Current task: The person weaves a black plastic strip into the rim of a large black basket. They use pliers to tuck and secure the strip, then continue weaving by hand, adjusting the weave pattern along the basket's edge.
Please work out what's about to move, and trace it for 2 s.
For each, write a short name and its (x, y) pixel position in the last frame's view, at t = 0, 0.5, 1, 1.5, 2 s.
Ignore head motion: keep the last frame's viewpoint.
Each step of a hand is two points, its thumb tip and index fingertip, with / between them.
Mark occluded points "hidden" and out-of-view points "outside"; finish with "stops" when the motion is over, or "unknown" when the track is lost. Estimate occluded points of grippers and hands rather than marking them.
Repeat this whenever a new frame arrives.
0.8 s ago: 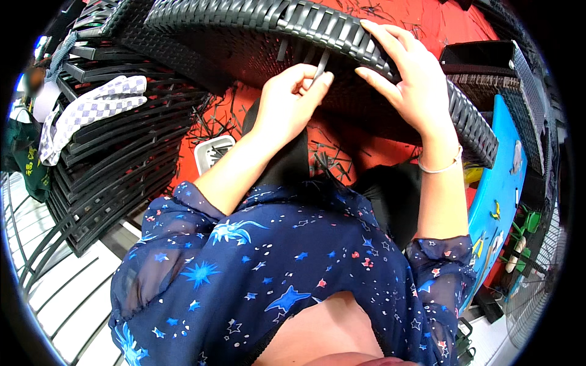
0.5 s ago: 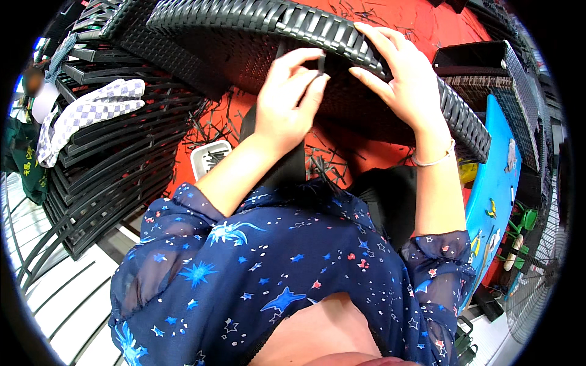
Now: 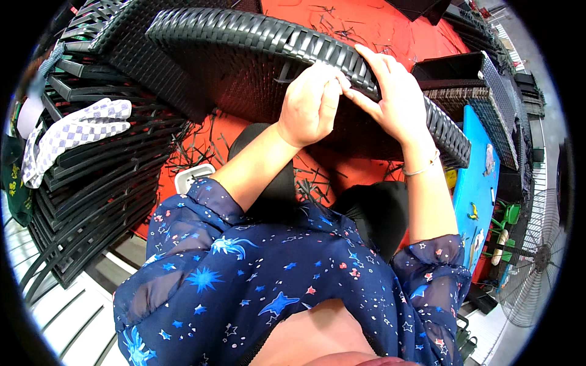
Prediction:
left hand: (333, 82)/(344, 80) (348, 72)/(348, 78) (340, 82)/(338, 87) (320, 105)/(317, 92) (322, 96)/(309, 87)
right hand: (348, 89)/(360, 46) (352, 79)/(367, 39) (346, 74)/(362, 36) (336, 76)/(354, 36) (332, 82)/(350, 41)

